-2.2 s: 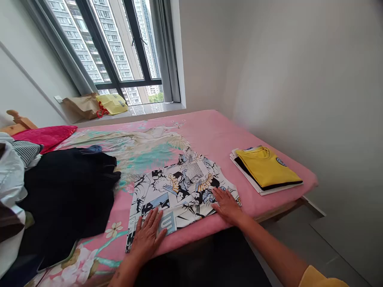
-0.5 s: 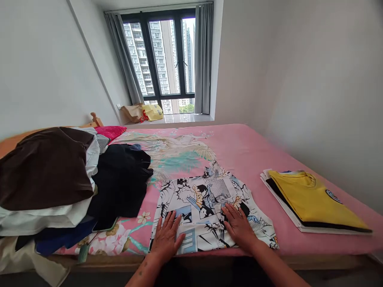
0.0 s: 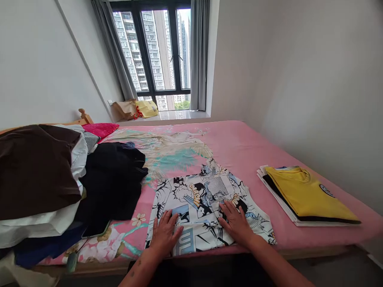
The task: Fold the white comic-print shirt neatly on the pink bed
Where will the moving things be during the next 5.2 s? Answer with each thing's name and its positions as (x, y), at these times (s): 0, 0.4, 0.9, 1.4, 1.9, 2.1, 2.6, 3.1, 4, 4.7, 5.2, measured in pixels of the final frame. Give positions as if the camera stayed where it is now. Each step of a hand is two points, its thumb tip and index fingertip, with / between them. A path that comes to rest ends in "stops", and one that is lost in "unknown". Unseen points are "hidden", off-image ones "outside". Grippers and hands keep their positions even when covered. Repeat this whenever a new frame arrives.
white comic-print shirt: (203, 209) (203, 209) (203, 209) (195, 201) (201, 205) (203, 211) (202, 216) (199, 216) (199, 213) (198, 212) (203, 211)
left hand: (180, 225)/(178, 213) (187, 211)/(186, 198) (166, 183)/(163, 177) (164, 183)/(166, 178) (161, 181)/(162, 183) (156, 197)/(160, 197) (157, 211)/(161, 208) (169, 205)/(176, 200) (162, 221)/(164, 214) (224, 217)/(225, 203) (219, 201)/(221, 203)
right hand: (219, 217)/(219, 203) (211, 204)/(210, 194) (211, 175)/(213, 168) (208, 167)/(214, 158) (218, 168)/(218, 166) (230, 187)/(229, 184) (238, 202)/(235, 196) (227, 193)/(222, 193) (236, 203)/(235, 196) (252, 211)/(243, 202) (251, 207)/(246, 205)

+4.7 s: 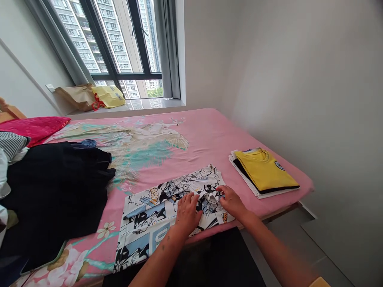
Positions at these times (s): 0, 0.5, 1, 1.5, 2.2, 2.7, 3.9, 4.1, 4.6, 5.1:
white comic-print shirt: (174, 211) (177, 210) (176, 208) (172, 211) (179, 210) (184, 212) (179, 212) (179, 213) (179, 211) (180, 208)
left hand: (199, 210)/(200, 196) (194, 195)/(196, 196) (207, 209)/(207, 196) (199, 194)/(194, 182) (135, 232)/(139, 226) (133, 237)/(134, 233) (132, 240)/(133, 239) (133, 240)/(134, 239) (134, 250)/(133, 253) (130, 231)/(132, 229)
right hand: (224, 198)/(217, 191) (223, 195)/(218, 194) (219, 180)/(217, 180) (201, 179)/(200, 173) (223, 196)/(220, 189) (222, 196)/(221, 193) (223, 198)/(223, 201) (219, 200)/(217, 201) (221, 203)/(221, 208) (215, 183)/(212, 182)

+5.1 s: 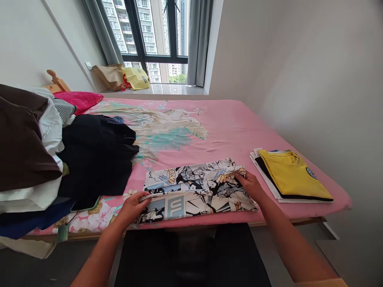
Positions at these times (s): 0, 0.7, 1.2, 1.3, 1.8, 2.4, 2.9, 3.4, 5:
left hand: (151, 199)/(151, 199) (151, 199)/(149, 195) (148, 202)/(148, 194) (152, 209)/(158, 201) (153, 209)/(145, 195) (135, 212)/(139, 198) (141, 200)/(142, 187) (147, 191)/(159, 184) (134, 191)/(147, 185)
right hand: (235, 175)/(231, 173) (238, 187)/(241, 192) (245, 192)/(245, 192) (240, 195)/(237, 189) (219, 202)/(217, 189) (144, 201)/(144, 189) (152, 196)/(148, 186) (152, 189)/(152, 179) (211, 182)/(218, 173)

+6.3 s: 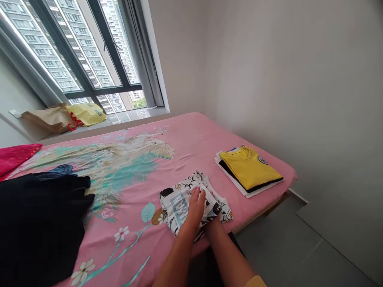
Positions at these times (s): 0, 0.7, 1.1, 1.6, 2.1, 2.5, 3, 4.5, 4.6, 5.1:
white comic-print shirt: (193, 206) (194, 205) (195, 204) (196, 208) (193, 211) (194, 212) (193, 213) (154, 215) (155, 224) (153, 237)
left hand: (201, 192)/(199, 185) (205, 212)/(200, 197) (212, 211)/(208, 195) (194, 210)/(195, 199) (190, 245)/(185, 217) (178, 257)/(173, 234) (179, 258)/(171, 243) (127, 260)/(136, 250) (125, 271)/(135, 263) (138, 258)/(150, 242)

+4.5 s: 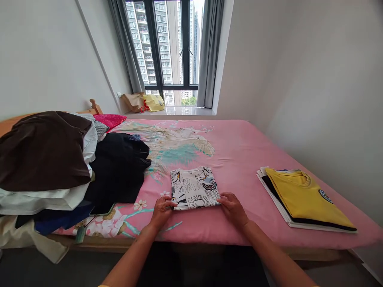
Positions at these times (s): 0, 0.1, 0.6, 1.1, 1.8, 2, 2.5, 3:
white comic-print shirt: (194, 189) (194, 195) (193, 203) stops
left hand: (169, 209)/(176, 207) (167, 215)/(174, 214) (179, 211)/(188, 206) (190, 213)/(187, 200) (185, 198)/(180, 184) (185, 198)/(180, 183) (183, 189)/(177, 181) (177, 202)/(173, 193)
right hand: (222, 204)/(216, 202) (224, 212)/(217, 210) (206, 210)/(199, 205) (202, 198)/(205, 187) (198, 190)/(207, 179) (200, 189)/(204, 181) (201, 183)/(208, 177) (200, 188)/(207, 180)

